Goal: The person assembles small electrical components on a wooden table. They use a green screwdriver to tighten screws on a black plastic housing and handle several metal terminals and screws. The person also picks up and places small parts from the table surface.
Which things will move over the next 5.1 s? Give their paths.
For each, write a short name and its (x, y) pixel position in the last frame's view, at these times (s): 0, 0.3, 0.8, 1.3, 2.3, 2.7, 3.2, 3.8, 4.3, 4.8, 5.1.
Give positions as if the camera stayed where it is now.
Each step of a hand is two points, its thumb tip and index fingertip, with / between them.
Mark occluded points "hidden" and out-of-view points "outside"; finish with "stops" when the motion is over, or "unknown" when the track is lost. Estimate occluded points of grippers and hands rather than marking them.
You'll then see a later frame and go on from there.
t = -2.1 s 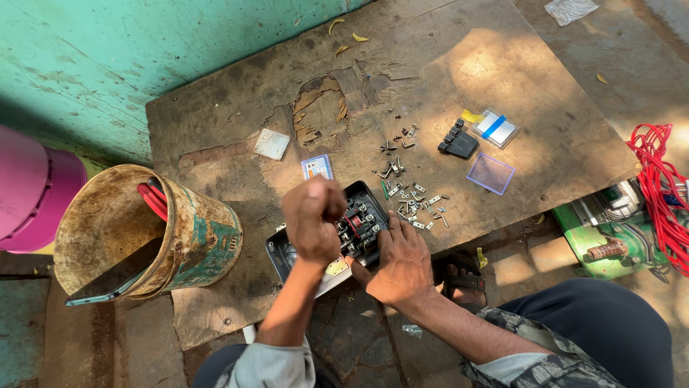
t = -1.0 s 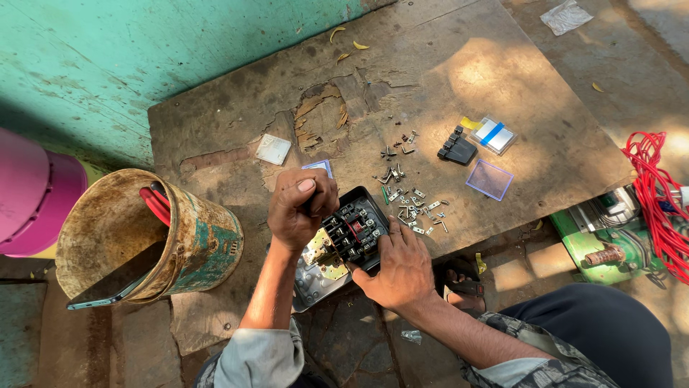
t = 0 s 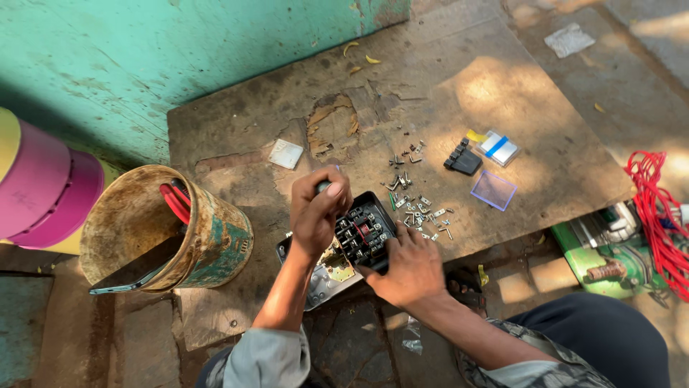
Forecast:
green-handled screwdriver: (325, 194) (266, 241) (232, 300) (244, 315) (399, 184) (510, 97) (546, 113) (527, 135) (521, 146) stops
black switch housing with contact mechanism: (340, 247) (337, 254) (330, 259) (322, 262) (339, 254) (340, 255) (340, 255) (339, 260) (338, 260) (341, 257) (324, 268)
black plastic contact carrier: (463, 160) (463, 160) (463, 160) (463, 160) (463, 160) (463, 160) (463, 160) (463, 160) (468, 159) (458, 156) (391, 182)
left hand: (335, 188)/(338, 202) (262, 208)/(284, 224) (198, 245)/(219, 265) (209, 255)/(230, 273) (310, 247)/(306, 242) (309, 243)/(307, 235) (306, 263)/(302, 257) (311, 275)/(309, 266) (312, 276)/(310, 269) (310, 273)/(309, 264) (314, 276)/(306, 254)
right hand: (361, 270)/(396, 244) (359, 274)/(363, 216) (359, 282)/(367, 230) (346, 296)/(347, 264) (412, 211)/(411, 207) (516, 127)/(509, 126) (553, 128)/(549, 128) (545, 159)/(545, 145) (475, 155)/(483, 132) (444, 171)/(454, 137) (379, 196)/(387, 172)

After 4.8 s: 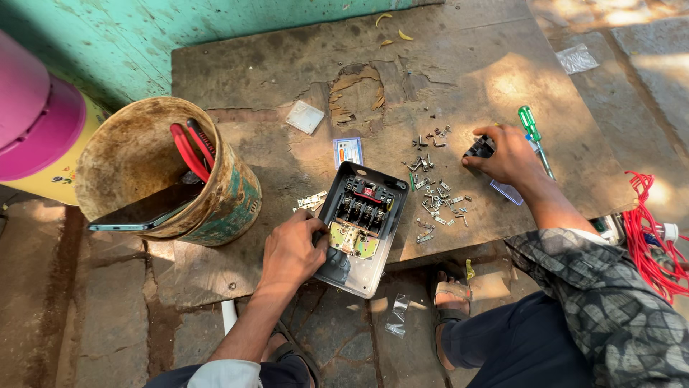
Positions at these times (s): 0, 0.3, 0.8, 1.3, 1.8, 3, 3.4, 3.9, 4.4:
black switch housing with contact mechanism: (360, 228) (359, 231) (349, 234) (378, 205) (376, 201) (376, 201) (376, 201) (381, 199) (472, 96)
black plastic contact carrier: (481, 149) (437, 157) (244, 220) (239, 221) (258, 260) (259, 270) (332, 299) (342, 271) (345, 257)
left hand: (326, 240)/(325, 231) (349, 238)/(339, 216) (248, 215)/(252, 216) (245, 217)/(247, 212) (260, 259)/(255, 243) (263, 272)/(260, 256) (341, 276)/(327, 285) (350, 239)/(341, 259) (344, 219)/(343, 245)
right hand: (463, 161)/(477, 130) (421, 169)/(426, 148) (342, 327)/(343, 293) (392, 269)/(393, 264) (324, 235)/(329, 224) (329, 153)/(336, 139) (424, 192)/(435, 199) (404, 217)/(425, 219) (494, 128)/(495, 145)

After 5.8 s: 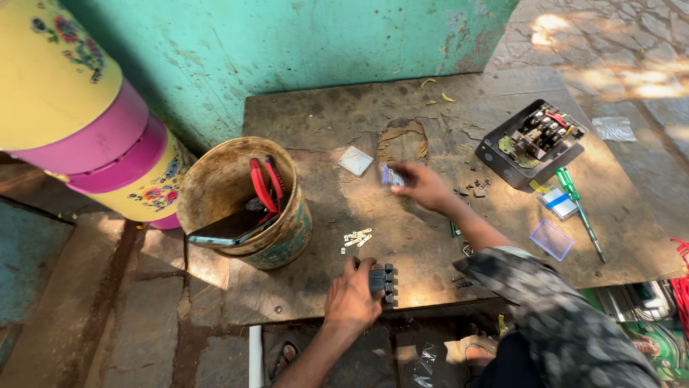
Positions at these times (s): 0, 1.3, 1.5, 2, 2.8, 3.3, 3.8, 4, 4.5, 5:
small clear plastic box with label: (393, 176) (387, 248) (388, 242) (412, 217) stops
left hand: (378, 295)/(371, 265) (376, 250)/(369, 246) (381, 243)/(375, 241) (396, 233)/(390, 221) (440, 284)/(442, 278) (437, 279)/(436, 289) (435, 280)/(438, 296) (436, 281)/(439, 291) (440, 280)/(439, 284) (441, 281)/(439, 281)
right hand: (389, 190)/(386, 163) (509, 211)/(510, 206) (516, 240)/(519, 234) (518, 249)/(518, 245) (455, 286)/(458, 273) (455, 290)/(455, 277) stops

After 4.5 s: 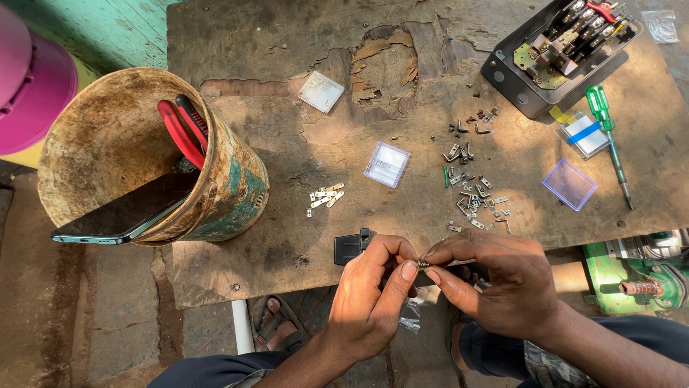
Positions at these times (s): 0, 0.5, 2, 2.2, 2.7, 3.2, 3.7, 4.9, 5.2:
small metal coil spring: (422, 264) (422, 265) (410, 255) hidden hidden hidden hidden hidden hidden
left hand: (413, 263)/(414, 263) (415, 265)/(413, 261) (405, 255)/(408, 248) (381, 240)/(380, 226) (334, 214)/(331, 206) (332, 212)/(328, 205) (340, 215)/(335, 207) (317, 195)/(316, 191) (316, 194)/(314, 193)
right hand: (434, 275)/(435, 259) (435, 276)/(435, 261) (428, 267)/(419, 250) (503, 187)/(486, 168) (492, 156)/(484, 145) (451, 170)/(452, 154) (454, 169)/(454, 163) (457, 174)/(453, 168) (463, 163)/(462, 157)

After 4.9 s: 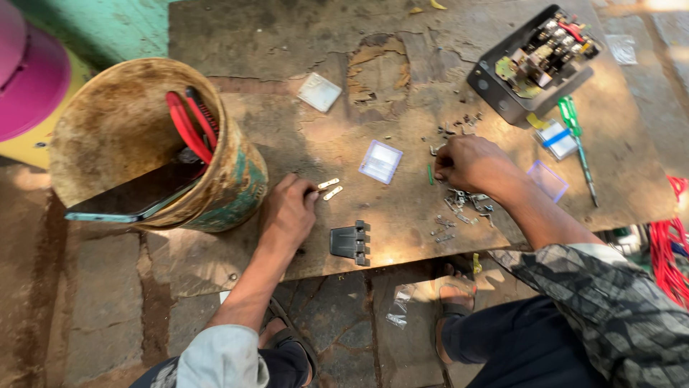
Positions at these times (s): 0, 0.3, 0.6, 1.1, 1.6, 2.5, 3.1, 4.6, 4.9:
left hand: (315, 193)/(314, 190) (314, 192)/(311, 191) (318, 197)/(313, 189) (361, 212)/(358, 189) (388, 225)/(375, 191) (388, 229)/(375, 194) (389, 230)/(375, 195) (347, 218)/(344, 212) (351, 217)/(355, 221)
right hand: (444, 176)/(441, 171) (450, 166)/(448, 161) (443, 177)/(439, 172) (440, 166)/(440, 162) (385, 157)/(383, 149) (378, 159)/(375, 151) (380, 156)/(380, 151) (381, 200)/(382, 194) (370, 219)/(368, 207)

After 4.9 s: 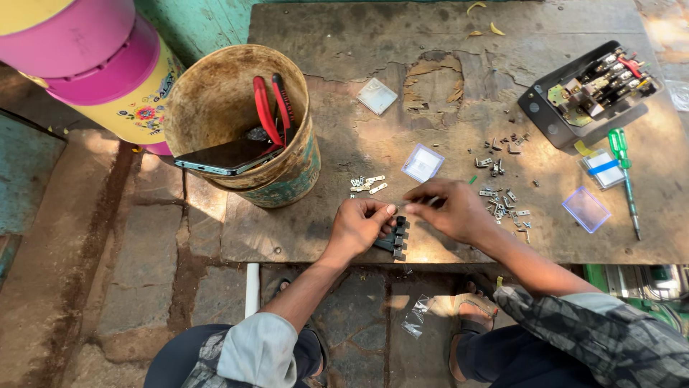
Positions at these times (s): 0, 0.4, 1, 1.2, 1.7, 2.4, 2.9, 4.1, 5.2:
black plastic contact carrier: (392, 238) (392, 238) (392, 238) (392, 238) (392, 238) (396, 228) (396, 223) (400, 227) (385, 239)
small flat metal contact strip: hidden hidden (361, 184) (361, 185) (384, 201) (406, 224) (403, 221) (406, 222) hidden
left hand: (393, 208)/(395, 213) (401, 213)/(405, 223) (358, 186)/(357, 173) (362, 184)/(363, 178) (398, 200)/(397, 194) (410, 238)/(396, 226) (401, 232)/(394, 221) (405, 236)/(398, 219) (353, 189)/(351, 182)
right hand: (412, 211)/(411, 201) (411, 221)/(409, 212) (426, 215)/(432, 202) (425, 211)/(427, 201) (406, 199)/(397, 203) (410, 222)/(408, 217) (410, 221)/(408, 215) (412, 219)/(410, 216) (412, 215)/(413, 220)

